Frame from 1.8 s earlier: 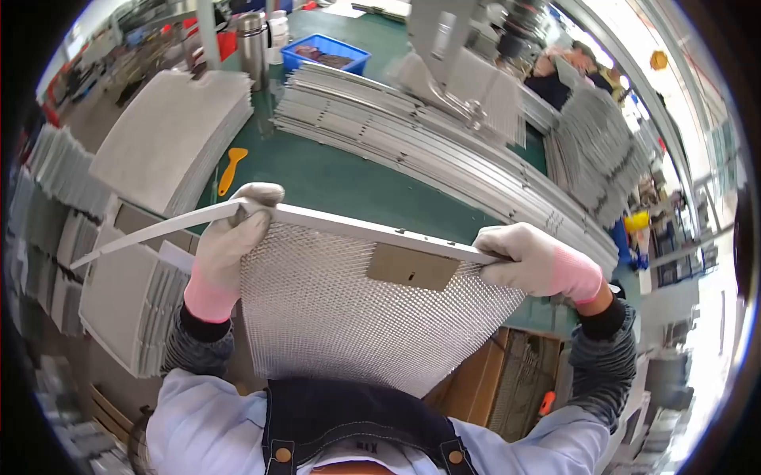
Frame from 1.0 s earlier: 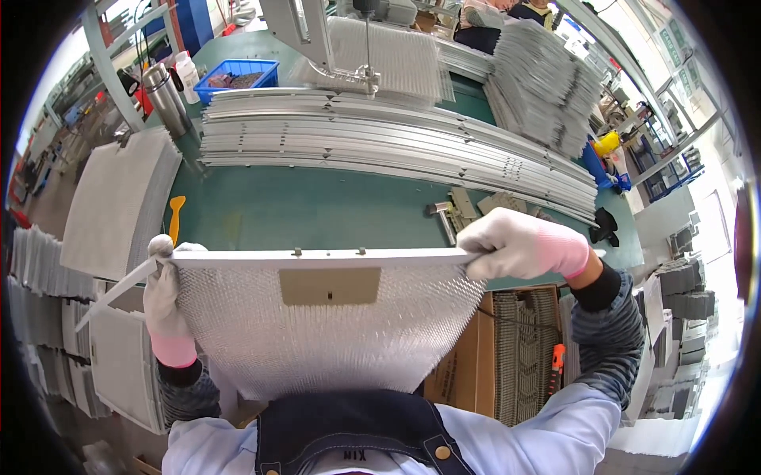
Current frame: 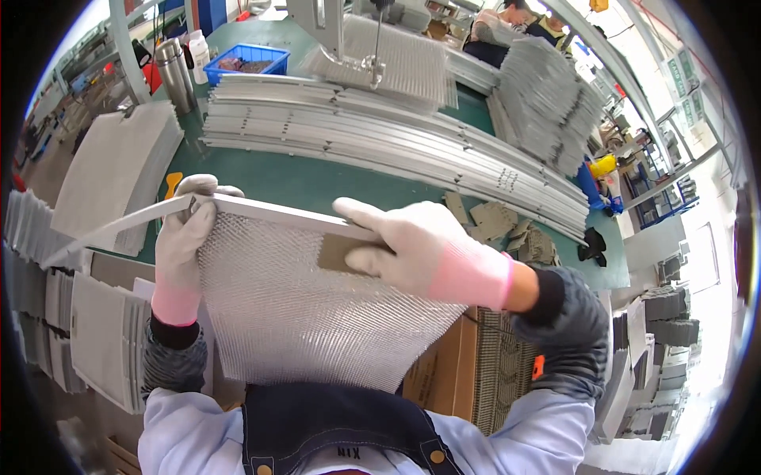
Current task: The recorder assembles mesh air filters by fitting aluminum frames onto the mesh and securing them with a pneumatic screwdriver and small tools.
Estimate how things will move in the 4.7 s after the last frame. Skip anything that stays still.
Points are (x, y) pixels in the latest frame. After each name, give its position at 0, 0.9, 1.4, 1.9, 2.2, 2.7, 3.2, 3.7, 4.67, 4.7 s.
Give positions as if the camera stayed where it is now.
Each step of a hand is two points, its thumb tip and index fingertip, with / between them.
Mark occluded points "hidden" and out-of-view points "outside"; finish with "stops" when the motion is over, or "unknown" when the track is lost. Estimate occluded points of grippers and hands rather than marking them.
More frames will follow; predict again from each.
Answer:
aluminum-framed mesh filter: (327, 303) (329, 281) (308, 279) (322, 283) (336, 288) (350, 111) outside (320, 288) (289, 299) (288, 302)
left hand: (210, 204)/(214, 179) (237, 332)/(241, 323) (230, 317)/(239, 306) (239, 305)/(247, 304) (246, 327)/(249, 320) (168, 224)/(174, 222) (262, 216)/(267, 214) (206, 215)/(200, 196) (280, 248)/(267, 233) (284, 250)/(272, 235)
right hand: (366, 266)/(347, 211) (364, 207)/(356, 183) (379, 205)/(373, 201) (408, 260)/(401, 262) (409, 300)/(404, 305) (476, 177)/(465, 176) outside/(551, 16) (306, 224)/(324, 227) (342, 251)/(340, 240) (342, 252)/(337, 240)

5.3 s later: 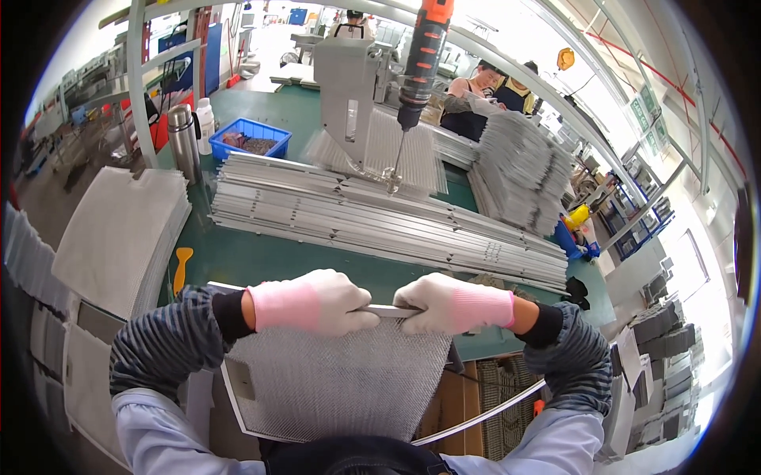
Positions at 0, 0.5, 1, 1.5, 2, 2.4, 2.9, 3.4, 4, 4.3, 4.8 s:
aluminum-framed mesh filter: (333, 370) (337, 365) (332, 366) (340, 363) (376, 316) (357, 276) (365, 294) (324, 374) (344, 367) (348, 360) (349, 363)
left hand: (371, 322)/(347, 312) (402, 320)/(371, 321) (398, 333)/(381, 309) (375, 340)/(404, 297) (342, 377)/(357, 367) (266, 286)/(266, 267) (278, 313)/(283, 304) (231, 339)/(210, 297) (284, 302)/(311, 274) (324, 290)/(352, 247) (369, 309)/(365, 297)
right hand: (407, 332)/(405, 320) (437, 331)/(413, 311) (433, 331)/(419, 314) (429, 321)/(423, 310) (470, 282)/(471, 263) (466, 285)/(464, 260) (478, 272)/(472, 256) (427, 305)/(422, 306) (465, 290)/(443, 281) (462, 283)/(442, 280) (454, 281)/(437, 262)

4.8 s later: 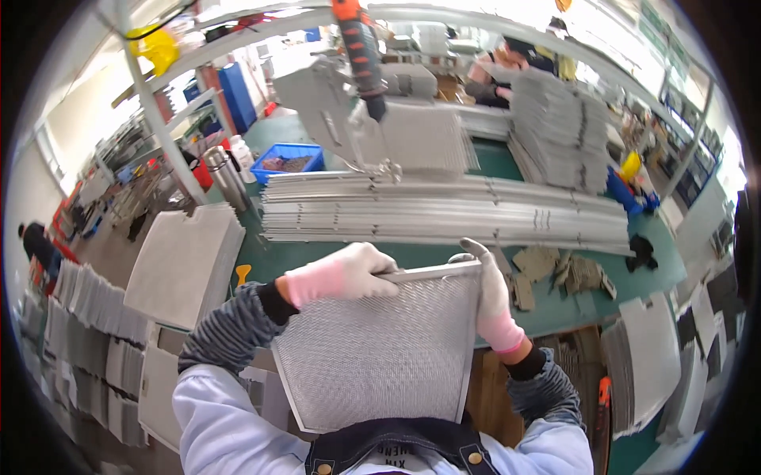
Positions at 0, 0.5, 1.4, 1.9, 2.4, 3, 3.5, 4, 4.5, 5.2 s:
aluminum-framed mesh filter: (380, 347) (391, 347) (385, 362) (392, 325) (323, 216) (326, 226) (320, 218) stops
small mallet with yellow tip and black handle: (488, 335) (488, 335) (488, 335) (488, 335) (488, 335) (488, 335) (479, 282) (474, 249) (438, 245) (394, 175)
left hand: (393, 293)/(392, 283) (388, 300)/(386, 293) (411, 315)/(404, 305) (299, 367)/(297, 353) (253, 285)/(267, 282) (398, 211)/(378, 172) (392, 217)/(369, 189) (404, 217)/(390, 190) (412, 216)/(390, 188) (410, 213)/(386, 201)
right hand: (478, 254)/(463, 238) (460, 296)/(475, 263) (473, 303)/(481, 289) (520, 272)/(505, 272) (501, 153)/(478, 155) (420, 199)/(411, 186) (478, 275)/(480, 270) (467, 219)/(458, 221) (440, 227)/(434, 244) (436, 170)/(418, 167)

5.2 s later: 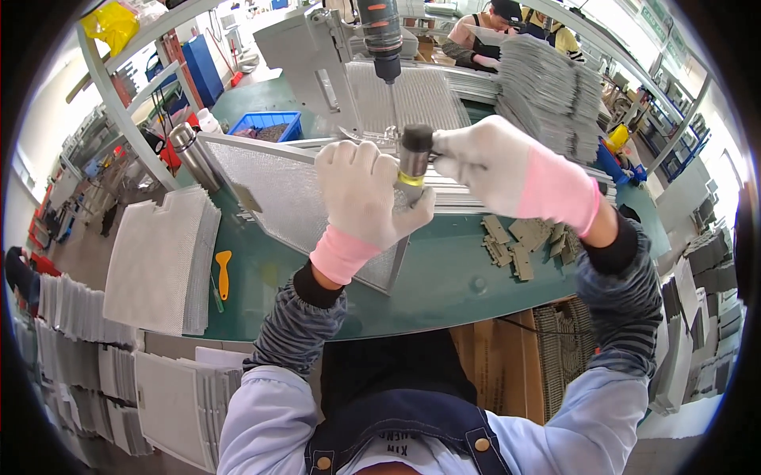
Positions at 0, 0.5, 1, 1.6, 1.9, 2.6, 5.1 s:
aluminum-framed mesh filter: (312, 202) (306, 205) (304, 201) (310, 198) (308, 199) (292, 198) (328, 318)
small mallet with yellow tip and black handle: (434, 154) (479, 245) (475, 267) stops
orange and black power screwdriver with gray screw feeder: (380, 26) (380, 26) (365, 17) outside outside outside hidden
left hand: (420, 189)/(395, 177) (417, 201)/(395, 182) (415, 199)/(394, 179) (425, 191)/(406, 172) (430, 192)/(415, 171) (428, 205)/(405, 188) (276, 279)/(260, 276)
right hand: (460, 144)/(438, 139) (463, 223)/(455, 224) outside unknown

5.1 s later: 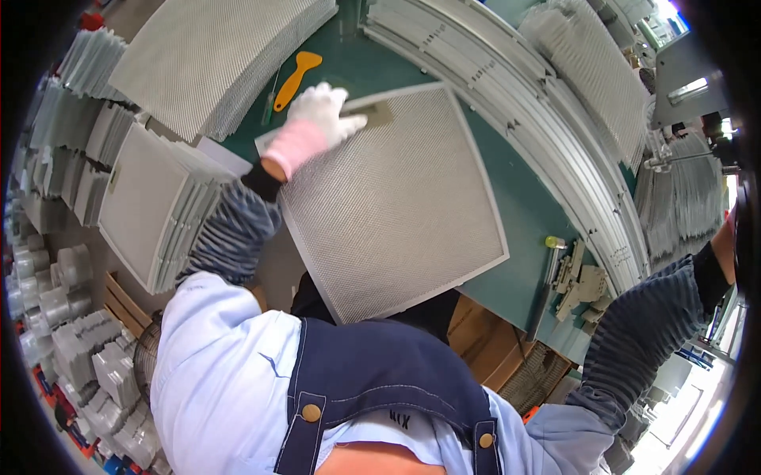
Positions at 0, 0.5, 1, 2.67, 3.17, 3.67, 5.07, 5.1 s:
aluminum-framed mesh filter: (386, 202) (485, 303) (454, 278) (450, 299) (410, 220) (541, 200) (416, 239) (415, 238)
small mallet with yellow tip and black handle: (546, 283) (546, 283) (546, 283) (546, 283) (546, 283) (546, 283) (487, 189) (478, 178)
orange and black power screwdriver with gray screw feeder: hidden hidden (672, 343) (640, 225) hidden hidden hidden hidden
left hand: (361, 120)/(342, 103) (466, 265)/(479, 261) (457, 262)/(467, 245) (475, 282)/(488, 246) (422, 203)/(437, 181) (89, 183)/(112, 69) (388, 131)/(409, 110) (390, 131)/(411, 111)

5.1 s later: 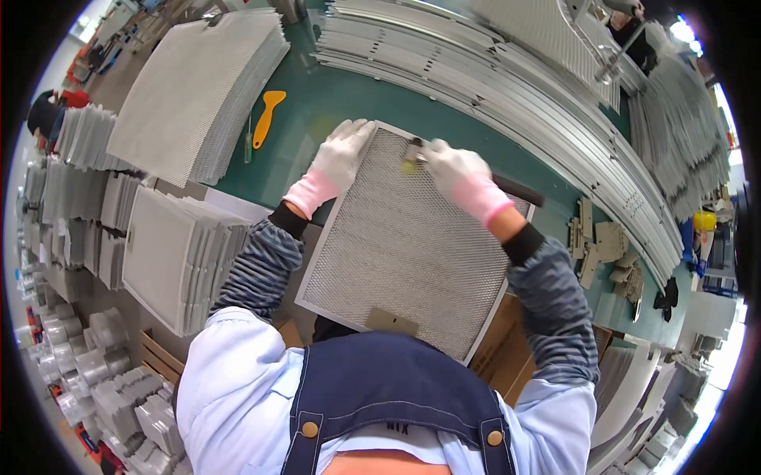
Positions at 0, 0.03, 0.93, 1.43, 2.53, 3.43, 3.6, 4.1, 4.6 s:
aluminum-framed mesh filter: (410, 243) (410, 242) (415, 235) (424, 235) (364, 71) (434, 76) (259, 120) (174, 237) (145, 254)
small mallet with yellow tip and black handle: (464, 176) (452, 168) (435, 136) (571, 243) (569, 237) stops
left hand: (358, 147)/(371, 122) (360, 147)/(373, 122) (358, 150)/(364, 129) (314, 252)/(335, 229) (323, 126)/(342, 113) (206, 255)/(206, 239) (139, 277)/(140, 264) (166, 322)/(168, 322) (106, 136)/(102, 122)
right hand: (431, 168)/(433, 160) (415, 159)/(418, 152) (410, 122)/(412, 124) (549, 231)/(550, 208) (516, 266)/(518, 229) (451, 179)/(444, 183) (458, 184)/(456, 177) (483, 176)/(474, 164) (521, 128)/(515, 120)

